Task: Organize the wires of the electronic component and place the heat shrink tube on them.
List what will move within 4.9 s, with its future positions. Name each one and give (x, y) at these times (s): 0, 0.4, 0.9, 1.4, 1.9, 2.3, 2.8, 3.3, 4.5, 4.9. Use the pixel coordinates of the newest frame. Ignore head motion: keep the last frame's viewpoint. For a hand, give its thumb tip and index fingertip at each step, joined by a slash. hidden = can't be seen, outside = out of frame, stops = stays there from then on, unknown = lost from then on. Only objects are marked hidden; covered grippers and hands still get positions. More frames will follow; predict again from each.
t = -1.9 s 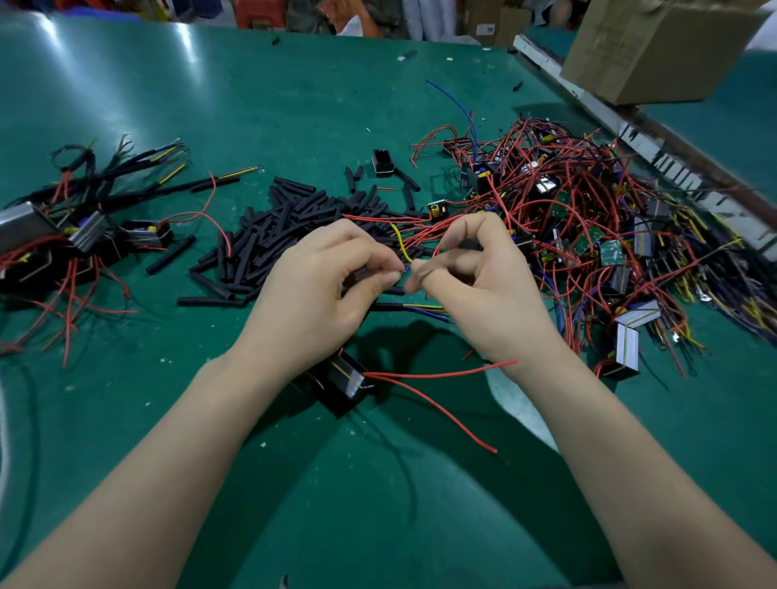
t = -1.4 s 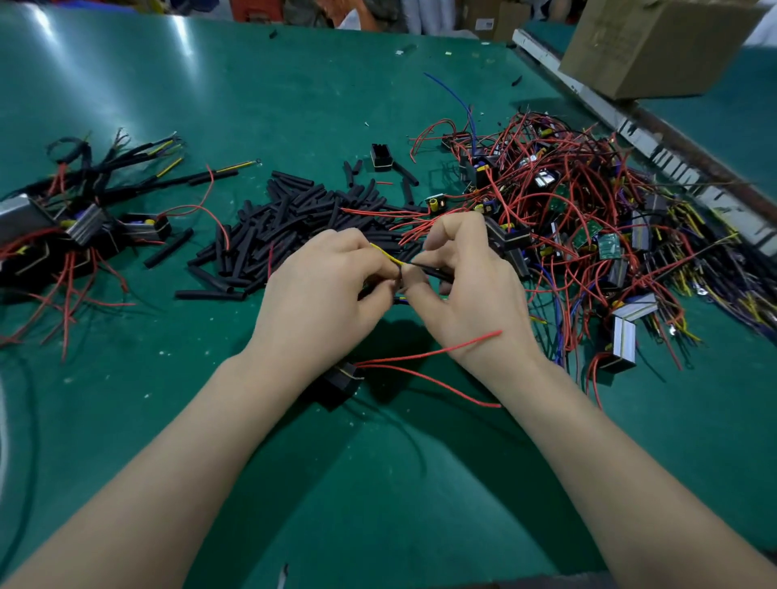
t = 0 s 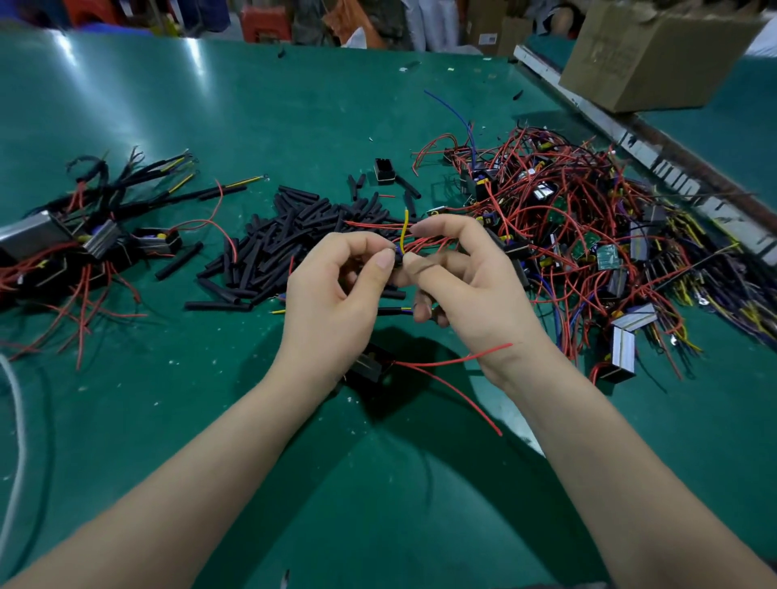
pair of metal-cased modules with red wires and sleeved black cable: (368, 368) (364, 362) (353, 355) (351, 354) (362, 358) (354, 358) (343, 355) (342, 375) (291, 375) (290, 362)
left hand: (383, 254)/(395, 252) (382, 253)/(394, 249) (395, 254)/(399, 245) (386, 294)/(374, 295) (391, 291)/(385, 287) (404, 278)/(401, 277) (397, 271)/(396, 271) (413, 288)/(412, 287) (398, 309)/(381, 325) (377, 272)/(382, 318)
right hand: (406, 261)/(412, 236) (407, 259)/(412, 249) (424, 247)/(424, 237) (426, 251)/(415, 240) (441, 250)/(420, 242) (437, 260)/(430, 229) (425, 282)/(435, 226) (419, 278)/(424, 243) (405, 322)/(389, 265) (419, 260)/(436, 206)

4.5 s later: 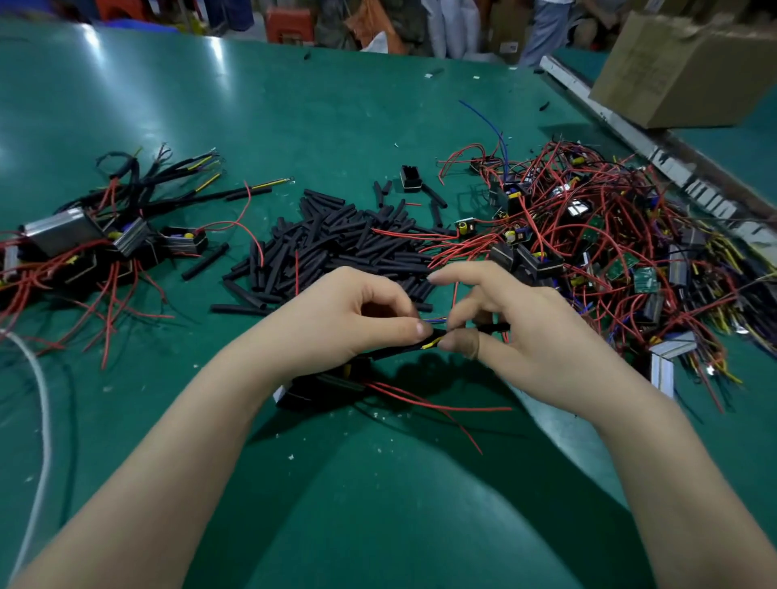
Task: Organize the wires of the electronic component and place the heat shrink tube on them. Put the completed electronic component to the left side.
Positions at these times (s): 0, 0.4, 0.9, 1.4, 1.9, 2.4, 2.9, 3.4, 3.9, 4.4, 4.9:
pair of metal-cased modules with red wires and sleeved black cable: (322, 389) (325, 377) (329, 290) (211, 208) (181, 227) (173, 231) (164, 236) stops
left hand: (435, 326)/(415, 341) (417, 288)/(418, 335) (287, 126)/(301, 137) (93, 90)/(124, 106) (216, 224)/(199, 192) (185, 194)/(169, 164) (400, 211)/(409, 204) (430, 246)/(445, 229) (431, 241)/(444, 223) (457, 237)/(468, 238) (460, 185)/(452, 207)
right hand: (438, 339)/(426, 279) (461, 278)/(482, 223) (317, 334)/(349, 204) (174, 260)/(177, 262) (109, 293)/(121, 301) (151, 269)/(144, 273) (388, 257)/(378, 267) (475, 235)/(471, 218) (558, 174)/(536, 154) (475, 315)/(443, 309) (489, 290)/(488, 241)

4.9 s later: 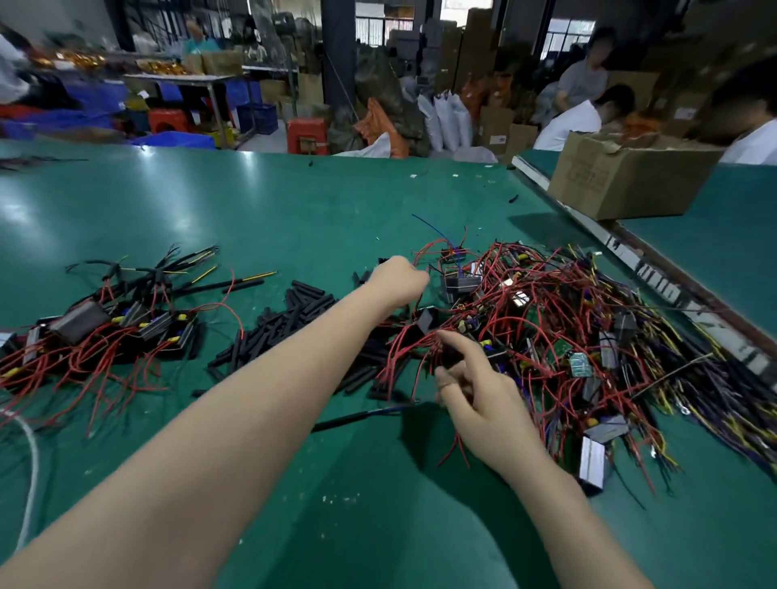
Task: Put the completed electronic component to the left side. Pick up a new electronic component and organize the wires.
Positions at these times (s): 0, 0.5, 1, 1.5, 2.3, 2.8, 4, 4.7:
pair of metal-cased modules with red and black wires: (461, 279) (471, 271) (480, 213) (496, 227) (379, 398) (389, 461) (392, 462) (363, 498)
left hand: (419, 279)/(413, 297) (448, 235)/(458, 243) (485, 141)/(496, 151) (482, 145)/(495, 147) (409, 279)/(427, 295) (404, 372)/(416, 372) (397, 353)/(401, 351) (426, 383)/(419, 399)
right hand: (435, 376)/(431, 333) (442, 369)/(446, 330) (441, 372)/(450, 329) (439, 372)/(447, 329) (436, 378)/(429, 343) (419, 362)/(411, 370) (438, 372)/(431, 344) (430, 365)/(432, 376)

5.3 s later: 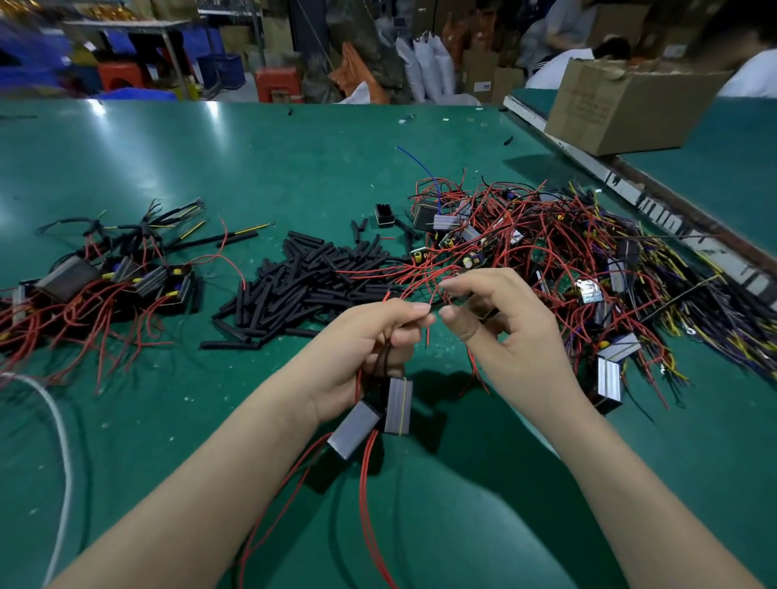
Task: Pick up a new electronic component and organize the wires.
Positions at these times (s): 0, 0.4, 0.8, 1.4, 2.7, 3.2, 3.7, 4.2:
pair of metal-cased modules with red and black wires: (378, 418) (366, 407) (364, 406) (363, 419) (357, 407) (350, 411) (359, 411) (358, 408)
left hand: (431, 309)/(437, 332) (435, 319)/(423, 331) (411, 308)/(418, 327) (450, 330)/(440, 332) (421, 309)/(422, 325) (443, 329)/(426, 346) (426, 310)/(429, 330) (440, 316)/(433, 336)
right hand: (445, 305)/(441, 284) (441, 311)/(445, 341) (455, 294)/(450, 289) (462, 297)/(455, 280) (449, 301)/(439, 293) (446, 327)/(455, 344) (459, 283)/(449, 298) (449, 312)/(447, 333)

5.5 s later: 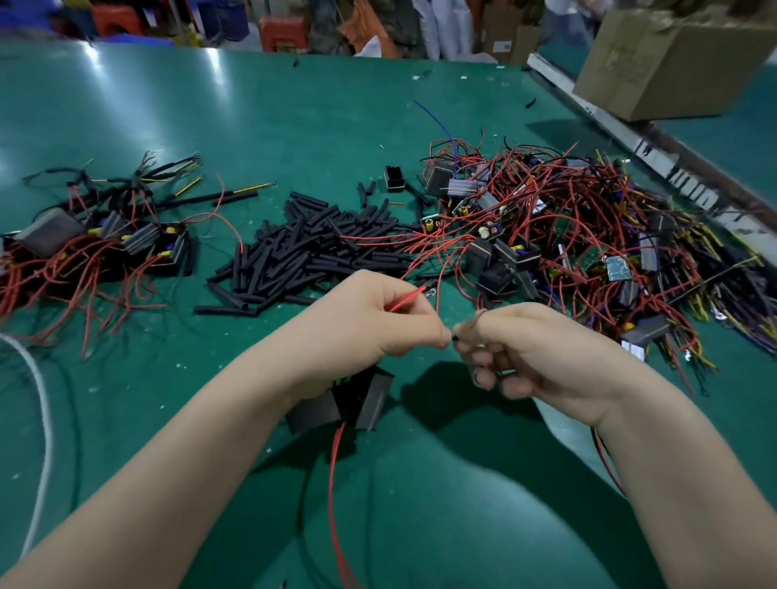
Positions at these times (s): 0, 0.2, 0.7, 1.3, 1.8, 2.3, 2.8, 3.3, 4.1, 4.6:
pair of metal-cased modules with red and black wires: (344, 404) (346, 384) (349, 403) (348, 387) (349, 399) (350, 394) (353, 393) (359, 412) (381, 410) (385, 400)
left hand: (445, 334)/(424, 345) (425, 289)/(426, 300) (459, 300)/(454, 308) (443, 320)/(430, 332) (444, 291)/(443, 303) (442, 317)/(428, 329) (449, 280)/(444, 289) (464, 300)/(461, 309) (442, 312)/(440, 332) (454, 322)/(460, 313)
right hand: (448, 337)/(458, 358) (468, 271)/(458, 271) (463, 280)/(450, 269) (455, 321)/(464, 341) (467, 277)/(455, 272) (446, 318)/(455, 341) (470, 274)/(469, 251) (477, 267)/(469, 263) (450, 295)/(445, 274) (486, 260)/(476, 266)

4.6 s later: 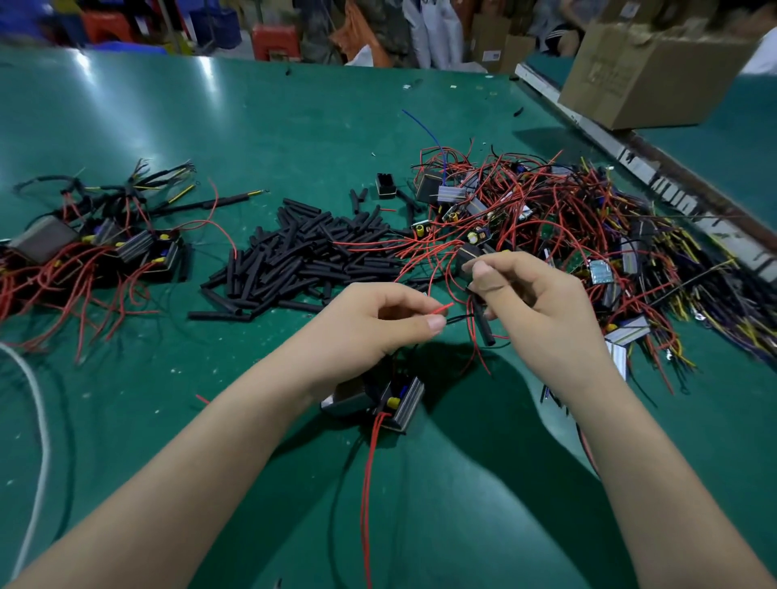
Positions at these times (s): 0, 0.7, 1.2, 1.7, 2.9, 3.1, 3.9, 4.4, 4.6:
pair of metal-cased modules with red and black wires: (379, 401) (374, 394) (372, 390) (370, 403) (364, 409) (369, 411) (358, 402) stops
left hand: (446, 324)/(451, 315) (443, 304)/(441, 308) (446, 299)/(449, 303) (435, 310)/(443, 321) (432, 303)/(429, 306) (453, 315)/(452, 318) (439, 326)/(435, 335) unknown
right hand: (476, 264)/(466, 270) (453, 287)/(452, 299) (469, 269)/(467, 269) (457, 285)/(447, 271) (453, 285)/(449, 268) (455, 286)/(446, 273) (441, 318)/(446, 344) (451, 286)/(446, 271) (448, 285)/(449, 296)

